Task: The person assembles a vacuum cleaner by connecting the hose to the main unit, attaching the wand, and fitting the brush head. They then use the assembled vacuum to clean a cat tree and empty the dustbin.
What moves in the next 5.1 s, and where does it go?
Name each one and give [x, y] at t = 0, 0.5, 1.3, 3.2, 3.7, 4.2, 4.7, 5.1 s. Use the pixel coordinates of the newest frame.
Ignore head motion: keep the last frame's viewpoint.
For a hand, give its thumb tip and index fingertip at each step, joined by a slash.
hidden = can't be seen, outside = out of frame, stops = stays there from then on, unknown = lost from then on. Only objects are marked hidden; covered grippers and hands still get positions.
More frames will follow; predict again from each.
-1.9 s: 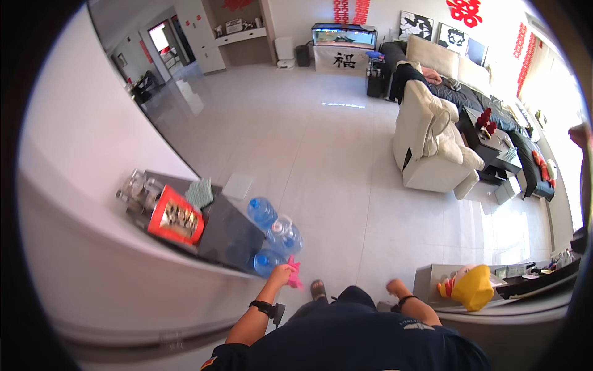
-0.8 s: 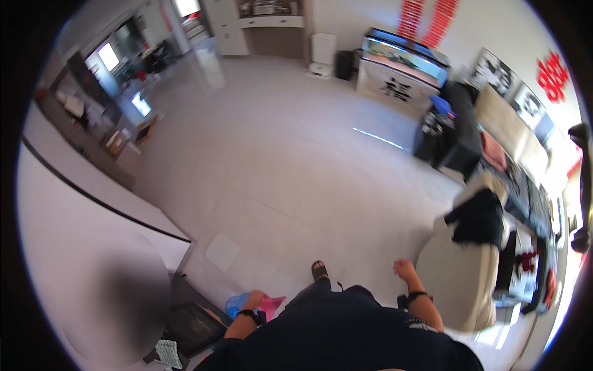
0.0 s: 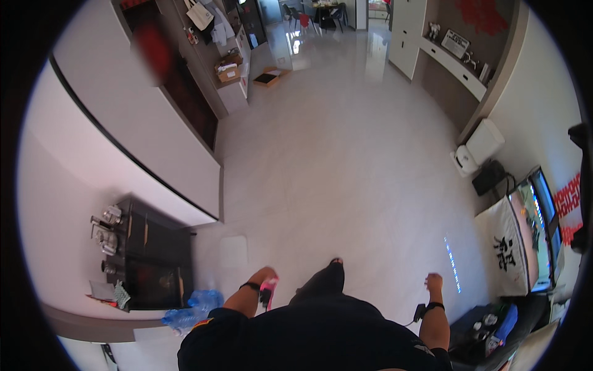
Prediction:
small pink plastic bag: [269, 289] [314, 192] hidden [309, 40] [298, 34] [283, 22] [284, 29] [269, 21]
left hand: [277, 285]/[275, 281] [316, 187]/[315, 190] [349, 128]/[345, 131] [307, 39]/[308, 40] [299, 33]/[299, 34] [284, 22]/[284, 23] [283, 29]/[284, 30] [271, 21]/[272, 21]
right hand: [429, 277]/[426, 277] [421, 235]/[420, 237] [412, 95]/[411, 96] [350, 35]/[351, 36] [333, 26]/[333, 27] [322, 22]/[322, 23] [306, 17]/[305, 18] [295, 14]/[295, 15]

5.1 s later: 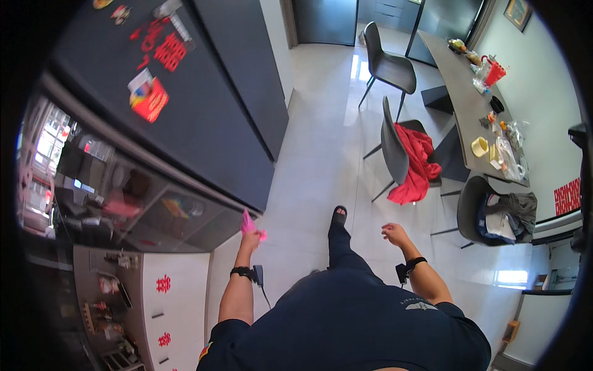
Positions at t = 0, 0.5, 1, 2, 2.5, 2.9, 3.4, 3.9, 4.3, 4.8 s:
small pink plastic bag: [250, 225] [318, 98] [331, 39] [356, 9] [357, 10] [368, 14] [381, 36] [382, 37] [395, 37] [386, 38]
left hand: [258, 236]/[263, 235] [311, 88]/[314, 89] [325, 33]/[327, 29] [294, 43]/[295, 43] [303, 24]/[304, 25] [322, 14]/[323, 16] [330, 13]/[330, 15] [341, 8]/[341, 10] [349, 8]/[348, 10] [361, 13]/[361, 14]
right hand: [383, 230]/[381, 229] [336, 94]/[332, 91] [337, 33]/[333, 41] [360, 6]/[358, 8] [360, 9]/[358, 11] [366, 13]/[365, 16] [382, 35]/[379, 37] [387, 38]/[385, 38] stops

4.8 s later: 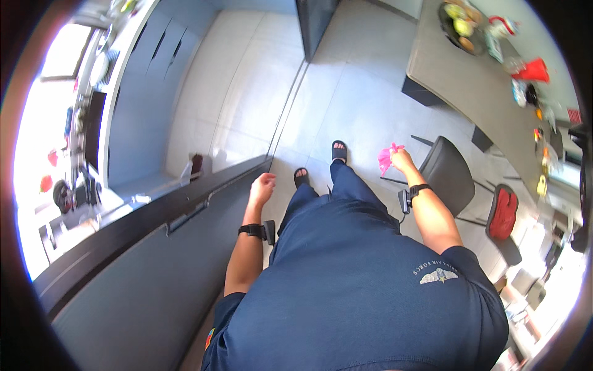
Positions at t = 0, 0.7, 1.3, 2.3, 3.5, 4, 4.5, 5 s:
small pink plastic bag: [386, 159] [393, 258] [435, 308] [495, 298] [522, 250] [525, 252] [538, 256] [536, 261]
left hand: [273, 181]/[274, 178] [384, 249]/[391, 244] [434, 305]/[432, 304] [495, 299]/[493, 297] [523, 251]/[522, 247] [526, 252]/[526, 249] [538, 257]/[537, 255] [537, 260]/[537, 259]
right hand: [390, 148]/[392, 156] [407, 260]/[398, 261] [443, 312]/[437, 311] [469, 303]/[467, 301] [483, 298]/[482, 298] [508, 296]/[507, 296] [505, 295]/[505, 295] [521, 297]/[521, 296]

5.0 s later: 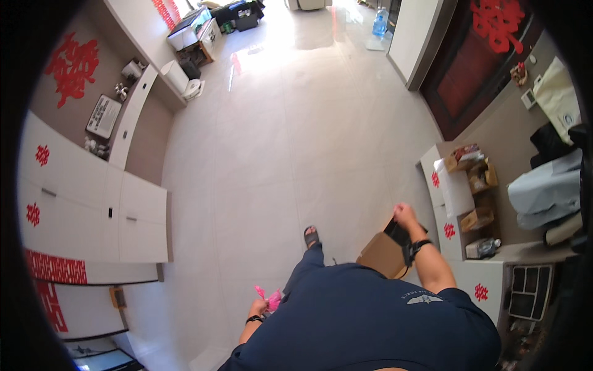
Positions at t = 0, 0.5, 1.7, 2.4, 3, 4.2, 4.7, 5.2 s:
small pink plastic bag: [271, 300] [248, 152] [349, 43] [435, 69] [480, 89] [495, 116] [505, 173] [504, 187]
dark red-brown door with red emblem: [471, 63] [471, 63] [484, 56] [485, 64] [489, 64] [479, 58] [479, 67] [483, 70]
left hand: [268, 297]/[268, 303] [251, 152]/[251, 159] [354, 40]/[351, 43] [437, 64]/[435, 65] [484, 84]/[482, 85] [496, 93]/[495, 96] [499, 83]/[494, 85] [502, 83]/[498, 84]
right hand: [395, 209]/[394, 212] [403, 187]/[402, 189] [501, 86]/[509, 91] [510, 101]/[517, 104] [516, 92]/[523, 94] [500, 115]/[498, 117] [511, 166]/[509, 169] [493, 155]/[493, 156]

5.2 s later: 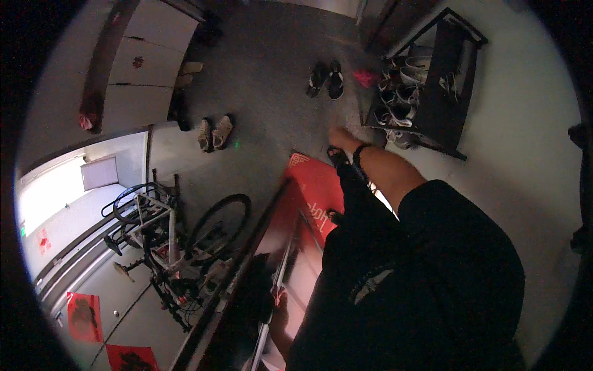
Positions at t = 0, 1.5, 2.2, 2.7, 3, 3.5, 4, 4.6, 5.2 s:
dark red-brown door with red emblem: [271, 306] [242, 213] [279, 251] [436, 319] hidden hidden hidden hidden hidden
left hand: [282, 295]/[276, 287] [252, 263]/[227, 259] [342, 257]/[326, 251] [475, 314]/[478, 318] [494, 302]/[501, 299] [481, 275]/[483, 271] [481, 302]/[481, 300] [431, 340]/[431, 338] [394, 362]/[394, 360]
right hand: [334, 138]/[335, 137] [447, 275]/[445, 274] [449, 283]/[446, 279] [430, 305]/[430, 302] [418, 319]/[417, 316] [417, 326]/[417, 323] [400, 347]/[400, 345] [368, 338]/[369, 336] [351, 362]/[350, 360]

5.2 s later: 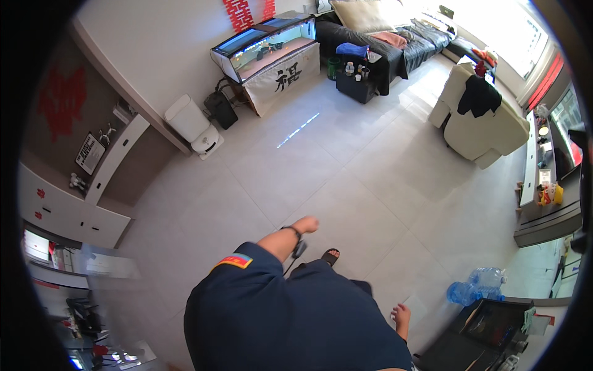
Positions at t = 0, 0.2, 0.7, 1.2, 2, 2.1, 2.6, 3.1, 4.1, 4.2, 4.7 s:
left hand: [316, 225]/[316, 226] [376, 189]/[376, 189] [411, 190]/[408, 192] [472, 172]/[470, 173] [524, 196]/[522, 196] [527, 200]/[525, 200] [557, 253]/[555, 254] [553, 246]/[551, 246] [565, 237]/[564, 237] [564, 235]/[563, 235] [571, 217]/[570, 217]
right hand: [398, 308]/[398, 304] [411, 309]/[410, 307] [483, 268]/[483, 267] [494, 264]/[492, 264] [532, 273]/[530, 274] [531, 276]/[529, 277] [528, 294]/[526, 294] [544, 308]/[543, 307] [563, 281]/[562, 281] [566, 275]/[564, 276] [571, 256]/[570, 256]

